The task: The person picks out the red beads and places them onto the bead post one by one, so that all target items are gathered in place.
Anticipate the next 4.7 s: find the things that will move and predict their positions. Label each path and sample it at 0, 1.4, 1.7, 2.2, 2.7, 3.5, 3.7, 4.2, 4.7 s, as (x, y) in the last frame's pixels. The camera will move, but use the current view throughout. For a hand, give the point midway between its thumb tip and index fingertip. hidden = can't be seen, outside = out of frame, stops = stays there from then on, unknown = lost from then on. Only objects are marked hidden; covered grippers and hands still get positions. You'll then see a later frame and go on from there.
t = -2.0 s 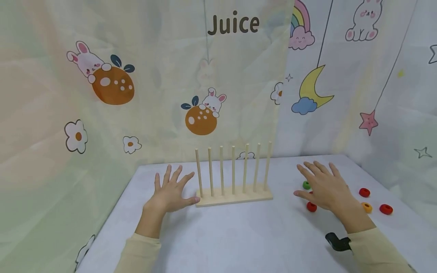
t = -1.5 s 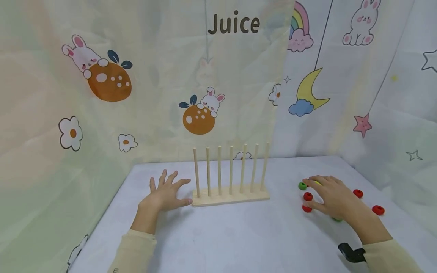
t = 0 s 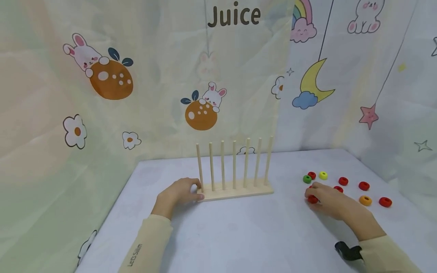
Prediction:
red bead: (313, 199) (276, 184) (263, 180) (242, 172) (221, 160) (202, 147) (200, 144) (198, 155) (203, 189)
right hand: (312, 207) (273, 191) (262, 187) (242, 177) (220, 164) (202, 149) (200, 146) (195, 146) (205, 154)

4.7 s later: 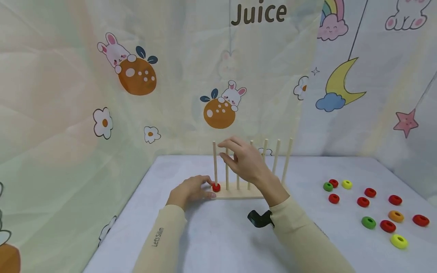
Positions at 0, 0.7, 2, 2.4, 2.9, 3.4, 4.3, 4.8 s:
right hand: (220, 152) (255, 177) (307, 186) (318, 191) (330, 196) (333, 201) (333, 209) (331, 207)

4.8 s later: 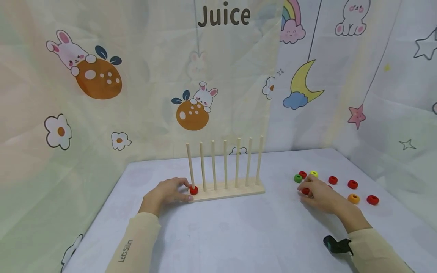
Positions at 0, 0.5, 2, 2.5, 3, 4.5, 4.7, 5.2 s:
red bead: (306, 191) (304, 193) (280, 183) (269, 180) (255, 176) (211, 161) (206, 157) (194, 145)
right hand: (301, 198) (304, 196) (281, 188) (270, 184) (254, 181) (211, 164) (206, 160) (194, 147)

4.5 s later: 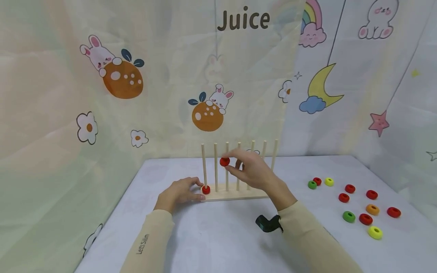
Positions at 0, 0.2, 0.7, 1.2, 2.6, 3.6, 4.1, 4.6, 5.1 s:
red bead: (225, 162) (220, 158) (209, 145) (204, 142) (206, 186) stops
right hand: (225, 165) (220, 161) (209, 148) (203, 144) (220, 167) (266, 176) (276, 181) (285, 185) (298, 184)

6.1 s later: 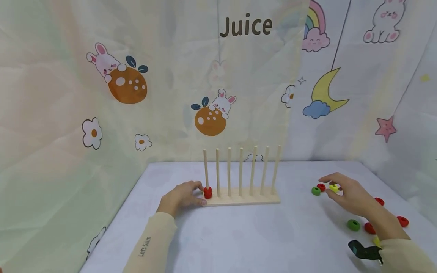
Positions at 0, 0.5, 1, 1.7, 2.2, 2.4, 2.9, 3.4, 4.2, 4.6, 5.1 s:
red bead: (347, 204) (347, 204) (347, 204) (345, 206) (337, 205) (335, 202) (322, 196) (310, 194) (292, 189) (284, 185) (274, 185)
right hand: (325, 189) (335, 195) (338, 203) (341, 211) (338, 209) (334, 205) (320, 200) (311, 199) (293, 192) (284, 189) (273, 189)

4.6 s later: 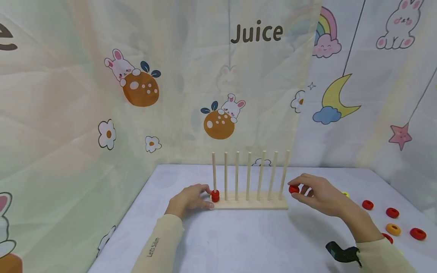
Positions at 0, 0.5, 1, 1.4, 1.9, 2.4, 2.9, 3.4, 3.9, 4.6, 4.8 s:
red bead: (294, 190) (283, 189) (272, 182) (256, 176) (242, 169) (231, 165) (222, 158) (216, 151) (214, 153) (215, 189) (215, 189)
right hand: (293, 194) (282, 193) (272, 187) (256, 180) (242, 174) (232, 167) (222, 159) (215, 153) (213, 154) (220, 162) (225, 165)

